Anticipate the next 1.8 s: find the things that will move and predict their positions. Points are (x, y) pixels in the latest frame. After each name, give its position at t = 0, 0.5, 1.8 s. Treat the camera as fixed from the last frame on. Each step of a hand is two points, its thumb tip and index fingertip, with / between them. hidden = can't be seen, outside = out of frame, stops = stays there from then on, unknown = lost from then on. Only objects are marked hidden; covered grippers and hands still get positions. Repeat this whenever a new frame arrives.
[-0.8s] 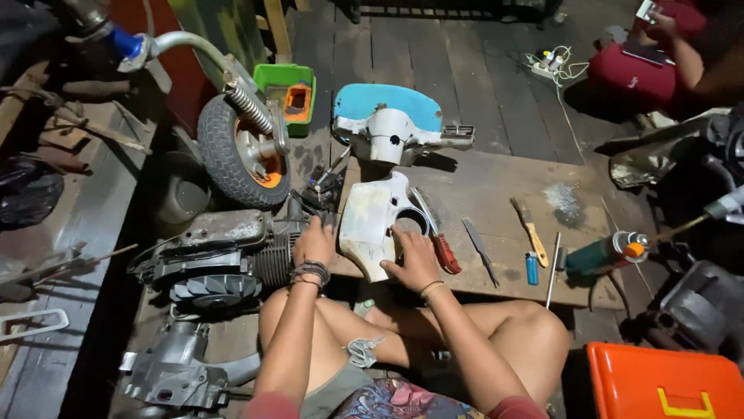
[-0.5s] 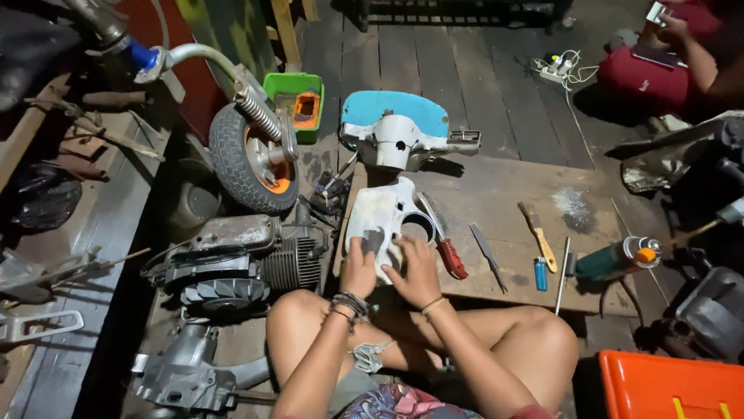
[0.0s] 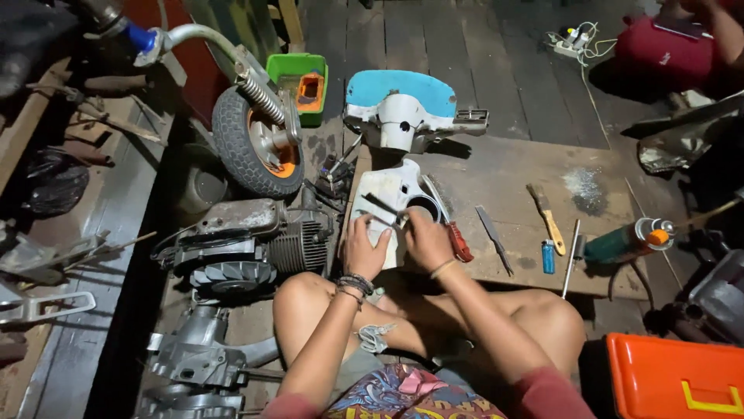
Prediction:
white plastic scooter handlebar cover: (387, 209) (382, 218) (405, 207)
small folded piece of sandpaper: (381, 209) (378, 172) (441, 210)
left hand: (389, 231)/(372, 217) (385, 237)/(366, 219) (423, 255)/(398, 226)
right hand: (409, 234)/(404, 215) (396, 179)/(388, 165) (449, 236)/(462, 211)

